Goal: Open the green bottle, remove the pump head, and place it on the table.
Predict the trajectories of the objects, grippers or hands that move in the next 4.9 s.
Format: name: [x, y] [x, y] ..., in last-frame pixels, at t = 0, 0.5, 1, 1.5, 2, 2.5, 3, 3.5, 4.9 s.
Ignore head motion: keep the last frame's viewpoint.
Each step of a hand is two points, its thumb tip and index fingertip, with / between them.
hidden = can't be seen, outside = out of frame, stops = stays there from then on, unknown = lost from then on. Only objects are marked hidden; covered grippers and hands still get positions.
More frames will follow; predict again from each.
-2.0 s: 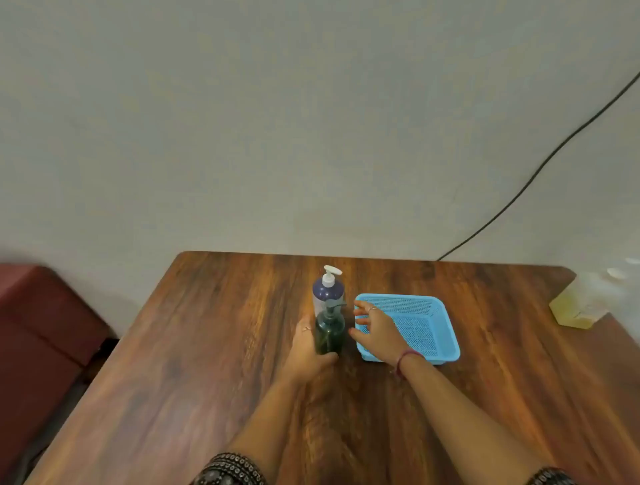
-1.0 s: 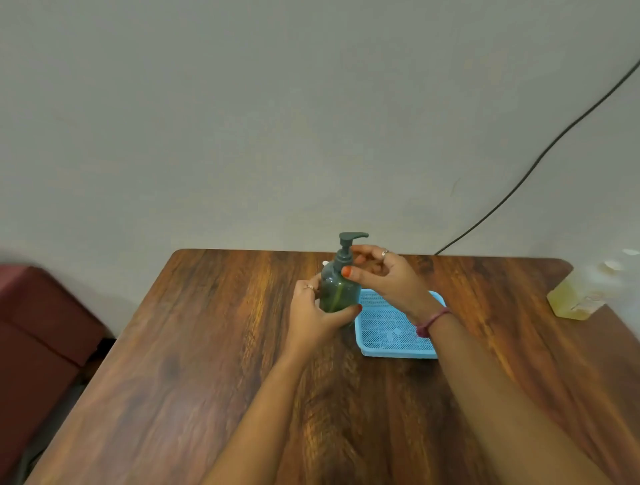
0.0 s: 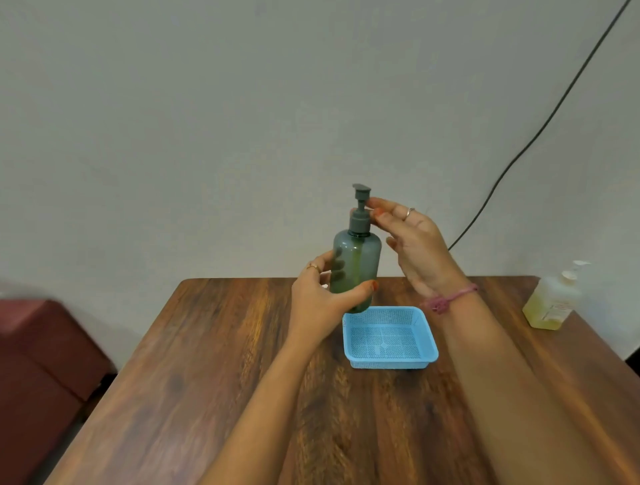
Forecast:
green translucent bottle: [355, 268] [361, 264] [364, 261] [365, 265] [364, 265] [365, 270] [356, 283] [343, 292] [350, 385]
dark green pump head with yellow tube: [360, 219] [367, 213] [368, 207] [372, 211] [370, 211] [375, 217] [385, 206] [405, 192] [416, 412]
left hand: [371, 283]/[339, 250] [380, 281]/[343, 246] [384, 277]/[347, 242] [385, 283]/[348, 245] [384, 283]/[347, 245] [384, 287]/[349, 247] [375, 303]/[343, 263] [360, 314]/[329, 275] [365, 410]/[345, 371]
right hand: [373, 213]/[364, 202] [365, 210]/[374, 190] [377, 213]/[380, 189] [374, 216]/[389, 187] [379, 220]/[392, 192] [370, 219]/[388, 188] [384, 209]/[402, 178] [404, 193]/[428, 164] [416, 419]/[425, 418]

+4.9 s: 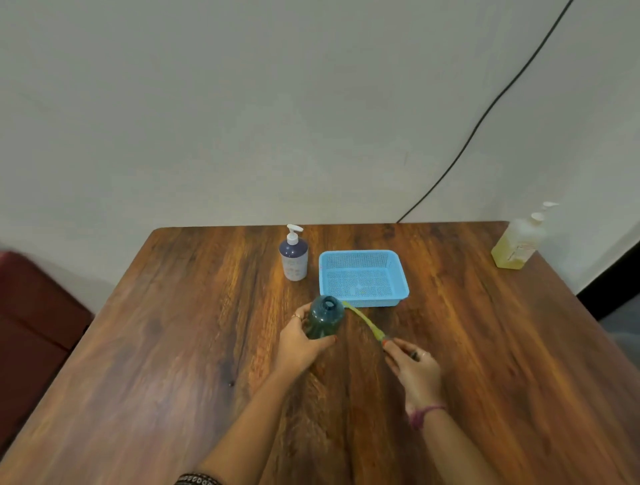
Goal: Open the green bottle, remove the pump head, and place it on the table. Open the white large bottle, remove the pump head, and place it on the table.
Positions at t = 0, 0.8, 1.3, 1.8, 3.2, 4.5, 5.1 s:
green translucent bottle: [323, 319] [329, 346] stops
dark green pump head with yellow tube: [385, 341] [365, 375] [372, 376] stops
large white bottle: [518, 243] [518, 243] [518, 243] [518, 243] [521, 242] [419, 225] [371, 219]
white pump head with tube: [538, 216] [538, 216] [538, 216] [538, 216] [536, 217] [432, 157] [382, 148]
left hand: [336, 340]/[318, 307] [347, 366]/[320, 334] [332, 319]/[314, 298] [387, 271]/[375, 259] [535, 248]/[510, 230] [442, 219]/[406, 192] [401, 211]/[354, 184]
right hand: [384, 345]/[392, 345] [359, 378]/[370, 379] [379, 366]/[390, 371] [468, 313]/[470, 321] [529, 215]/[534, 215] [431, 156]/[416, 151] [364, 160]/[385, 139]

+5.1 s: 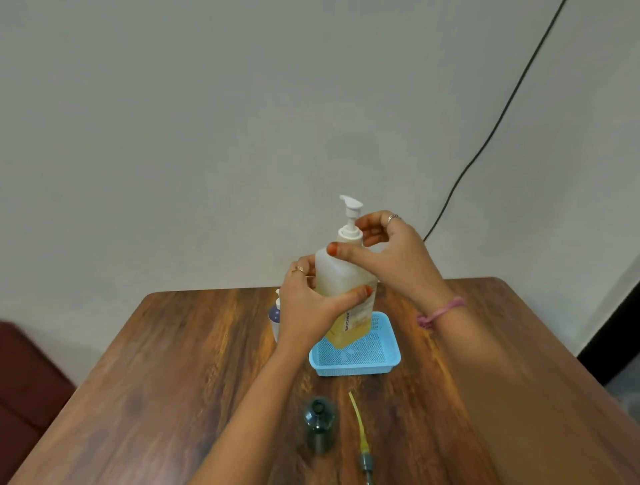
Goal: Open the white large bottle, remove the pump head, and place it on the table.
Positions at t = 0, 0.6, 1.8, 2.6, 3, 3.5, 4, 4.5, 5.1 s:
large white bottle: [347, 292] [345, 295] [347, 296] [355, 302] [354, 304] [339, 310] [335, 310] [335, 313] [334, 317]
white pump head with tube: [350, 231] [346, 230] [353, 231] [358, 240] [365, 228] [389, 196] [413, 184] [410, 182] [413, 179]
left hand: [371, 287]/[329, 260] [367, 290]/[327, 260] [369, 295]/[330, 259] [372, 300]/[335, 265] [372, 304]/[336, 268] [360, 311]/[322, 274] [354, 312]/[317, 276] [354, 315]/[317, 280] [354, 319]/[319, 284]
right hand: [333, 243]/[352, 223] [334, 237]/[335, 222] [339, 237]/[348, 208] [357, 250]/[357, 208] [351, 236]/[369, 202] [380, 202]/[391, 182] [410, 182]/[420, 168] [405, 182]/[419, 165] [407, 181]/[420, 158]

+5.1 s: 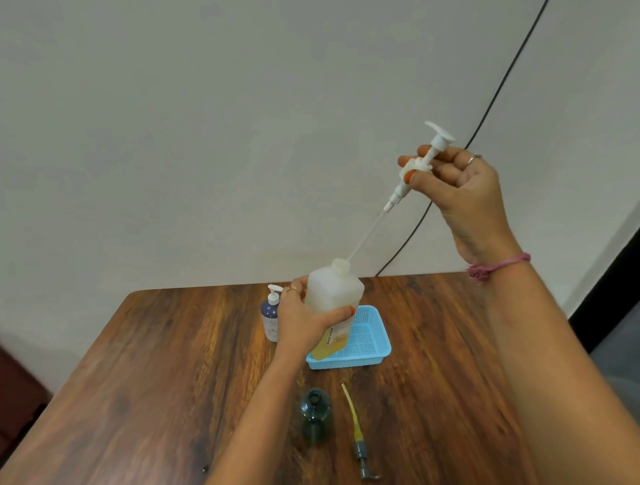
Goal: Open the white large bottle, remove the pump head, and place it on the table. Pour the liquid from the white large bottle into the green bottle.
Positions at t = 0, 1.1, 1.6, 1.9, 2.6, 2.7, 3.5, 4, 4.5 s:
green translucent bottle: [315, 415] [315, 415] [315, 415] [315, 415] [315, 415] [315, 415] [315, 414] [315, 395] [320, 302]
large white bottle: [332, 309] [344, 322] [389, 364] [399, 384] [397, 393] [396, 394] [394, 395] [395, 392] [397, 293]
white pump head with tube: [413, 172] [500, 229] [476, 381] [475, 421] [449, 448] [448, 449] hidden hidden [443, 436]
left hand: [352, 310]/[317, 277] [363, 326]/[327, 292] [404, 379]/[374, 339] [413, 401]/[384, 361] [407, 417]/[384, 376] [403, 420]/[381, 378] [335, 437]/[299, 370] [332, 414]/[313, 373] [340, 316]/[313, 275]
right hand: [408, 173]/[420, 152] [478, 217]/[493, 209] [465, 377]/[477, 380] [465, 420]/[475, 425] [434, 463]/[446, 448] [431, 465]/[444, 447] [385, 416]/[415, 373] [377, 408]/[402, 373] [375, 313]/[400, 274]

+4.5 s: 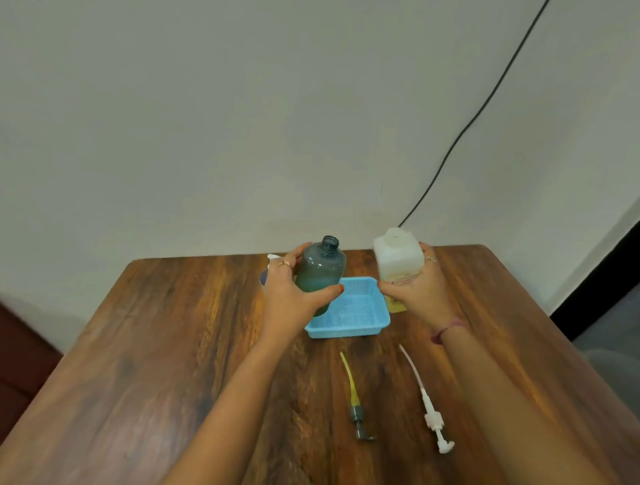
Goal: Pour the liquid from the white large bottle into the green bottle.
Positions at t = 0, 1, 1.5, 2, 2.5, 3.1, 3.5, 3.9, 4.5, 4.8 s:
green translucent bottle: [319, 274] [324, 197] [323, 190] [328, 189] [330, 195] [330, 199] [328, 202] stops
large white bottle: [399, 267] [399, 172] [404, 150] [401, 127] stops
left hand: [340, 288]/[313, 246] [356, 205]/[311, 147] [356, 200]/[310, 139] [362, 202]/[312, 135] [362, 210]/[314, 142] [361, 211]/[314, 144] [360, 215]/[313, 148] [362, 216]/[315, 150] stops
right hand: [376, 286]/[403, 247] [379, 211]/[395, 133] [390, 199]/[396, 108] [402, 182]/[398, 83] [404, 180]/[396, 77] stops

